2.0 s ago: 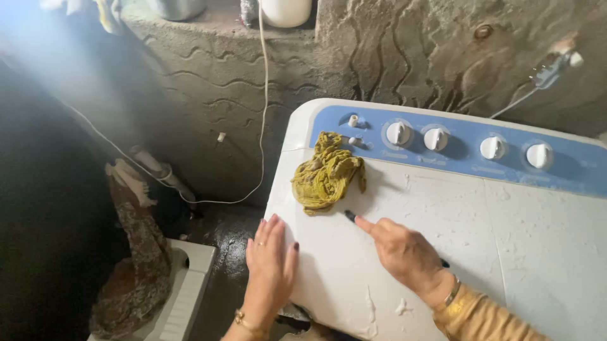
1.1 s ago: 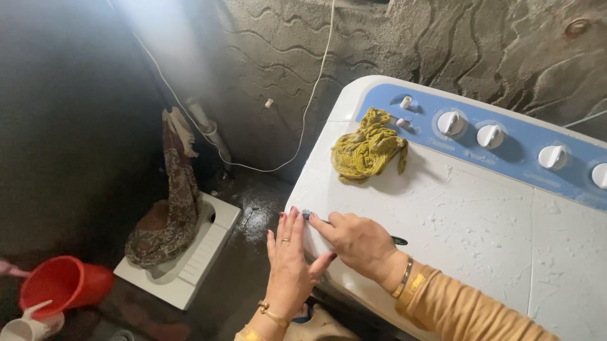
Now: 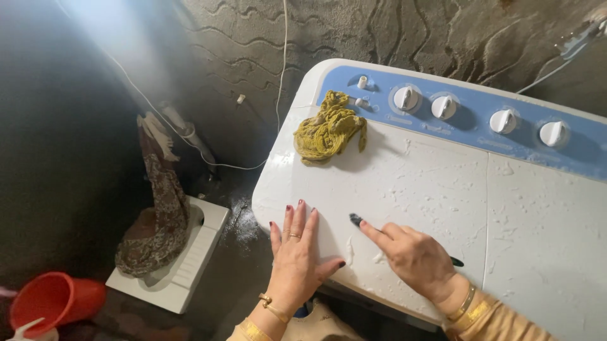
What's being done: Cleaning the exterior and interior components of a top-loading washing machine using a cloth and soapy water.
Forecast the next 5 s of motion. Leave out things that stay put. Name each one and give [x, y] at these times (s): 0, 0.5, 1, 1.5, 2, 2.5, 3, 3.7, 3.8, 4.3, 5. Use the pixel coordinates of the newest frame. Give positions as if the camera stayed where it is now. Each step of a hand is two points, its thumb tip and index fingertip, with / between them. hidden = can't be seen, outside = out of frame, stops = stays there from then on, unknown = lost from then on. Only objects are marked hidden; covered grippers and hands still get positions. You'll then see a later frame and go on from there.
green and black toothbrush: [407, 242] [438, 246] [476, 260] outside outside outside outside [571, 294] [593, 289] [565, 253] [571, 230]
left hand: [340, 262]/[311, 211] [375, 258]/[347, 208] [382, 256]/[370, 218] [436, 290]/[432, 247] [471, 320]/[479, 274] [480, 335]/[482, 278] [478, 334]/[484, 275] [490, 267]/[488, 218] stops
right hand: [389, 241]/[362, 221] [415, 241]/[395, 220] [454, 246]/[438, 226] [525, 325]/[523, 299] outside outside outside/[571, 331] [549, 273]/[546, 245] [576, 261]/[572, 239] [549, 226]/[546, 207] [558, 204]/[558, 186]

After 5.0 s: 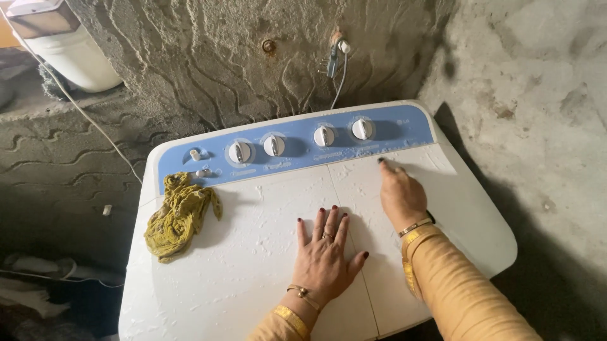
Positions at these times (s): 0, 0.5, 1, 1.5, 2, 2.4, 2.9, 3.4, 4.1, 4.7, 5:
green and black toothbrush: [407, 191] [379, 208] [387, 265] [337, 283] [217, 282] [163, 274] [164, 259] [112, 215] [66, 113] [49, 103] [49, 103]
yellow cloth: [179, 216] [179, 216] [179, 216] [179, 216] [179, 216] [179, 216] [179, 216] [179, 216] [179, 216] [172, 215] [163, 228]
left hand: [363, 254]/[342, 215] [362, 254]/[340, 213] [355, 260]/[331, 222] [294, 291]/[283, 264] [188, 268]/[202, 270] [123, 270]/[138, 268] [117, 267]/[132, 260] [101, 241]/[112, 219] [47, 184]/[64, 171] [101, 220]/[117, 204] [129, 230]/[133, 208]
right hand: [389, 177]/[383, 163] [361, 197]/[353, 181] [370, 255]/[357, 231] [321, 273]/[304, 254] [208, 295]/[193, 268] [184, 289]/[180, 272] [192, 264]/[192, 254] [132, 224]/[139, 220] [62, 128]/[73, 123] [166, 192]/[178, 178] [177, 225]/[183, 209]

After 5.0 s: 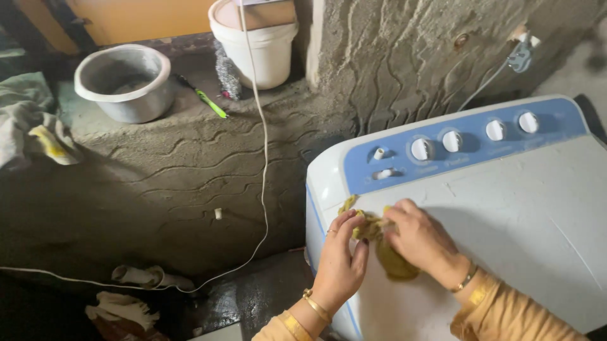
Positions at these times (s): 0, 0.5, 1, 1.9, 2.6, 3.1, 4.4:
yellow cloth: [387, 240] [430, 170] [431, 167] [469, 141] [461, 177] [484, 176] [535, 130]
left hand: [362, 244]/[361, 219] [433, 224]/[427, 203] [435, 214]/[427, 194] [442, 215]/[431, 199] [441, 219]/[434, 202] [439, 217]/[429, 200] [509, 197]/[479, 169]
right hand: [388, 234]/[386, 216] [435, 182]/[424, 168] [439, 176]/[427, 151] [464, 156]/[458, 136] [464, 194]/[455, 175] [484, 175]/[472, 170] [519, 136]/[516, 113]

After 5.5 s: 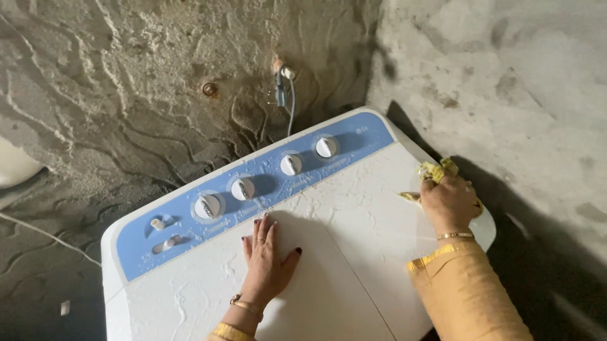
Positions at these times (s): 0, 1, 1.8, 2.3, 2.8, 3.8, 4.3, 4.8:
yellow cloth: [441, 182] [418, 311] outside outside outside outside [135, 324] outside
left hand: [296, 253]/[272, 224] outside/[254, 335] outside outside outside outside outside outside
right hand: [430, 181]/[449, 179] [407, 317]/[422, 298] outside/[388, 340] outside outside outside outside/[123, 320] outside

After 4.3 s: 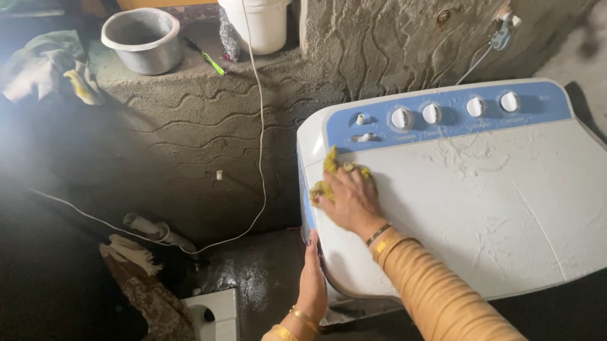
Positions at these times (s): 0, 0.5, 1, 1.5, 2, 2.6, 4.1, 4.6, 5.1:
yellow cloth: [339, 180] [313, 228] [318, 247] [298, 195] [414, 260] [398, 272] [459, 285] [505, 194] [491, 107]
white wash tub lid: [427, 216] [427, 216] [427, 216] [427, 216] [427, 216] [427, 216] [445, 225] [477, 187] [448, 158]
left hand: [308, 242]/[317, 231] [292, 246]/[307, 233] [277, 248]/[290, 242] [288, 251]/[297, 239] [303, 258]/[308, 239] [333, 270]/[332, 239] [324, 245]/[316, 229] [328, 218]/[304, 182] [318, 173]/[316, 174]
right hand: [321, 199]/[326, 175] [309, 242]/[304, 231] [308, 277]/[301, 258] [290, 214]/[283, 198] [412, 262]/[419, 235] [378, 285]/[388, 255] [437, 305]/[430, 289] [480, 210]/[462, 183] [472, 127]/[468, 106]

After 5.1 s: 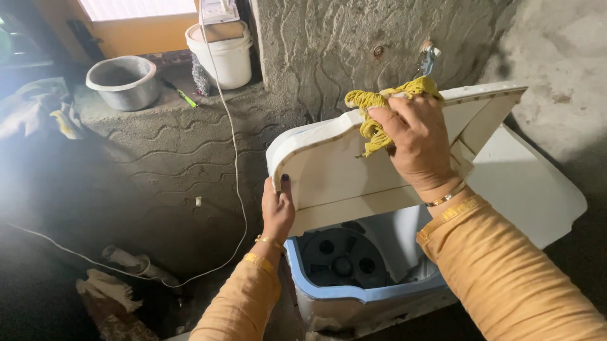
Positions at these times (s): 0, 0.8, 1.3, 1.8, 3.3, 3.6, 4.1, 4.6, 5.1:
yellow cloth: [389, 109] [308, 272] [313, 220] [363, 188] [338, 251] [345, 313] outside [382, 312] [273, 294]
white wash tub lid: [384, 156] [358, 244] [344, 253] [355, 257] [350, 256] [346, 260] [343, 267] stops
left hand: [285, 180]/[285, 182] [261, 269]/[270, 269] [251, 282]/[230, 264] [257, 285]/[238, 263] [252, 273]/[233, 253] [252, 278]/[231, 257] [251, 277]/[232, 257] [248, 276]/[233, 256] [266, 332]/[239, 286]
right hand: [382, 125]/[373, 109] [309, 293]/[289, 275] [303, 236]/[302, 220] [344, 191]/[359, 175] [320, 271]/[308, 247] [365, 325]/[354, 336] [300, 333]/[296, 333] [387, 300]/[393, 299] [263, 278]/[261, 268]

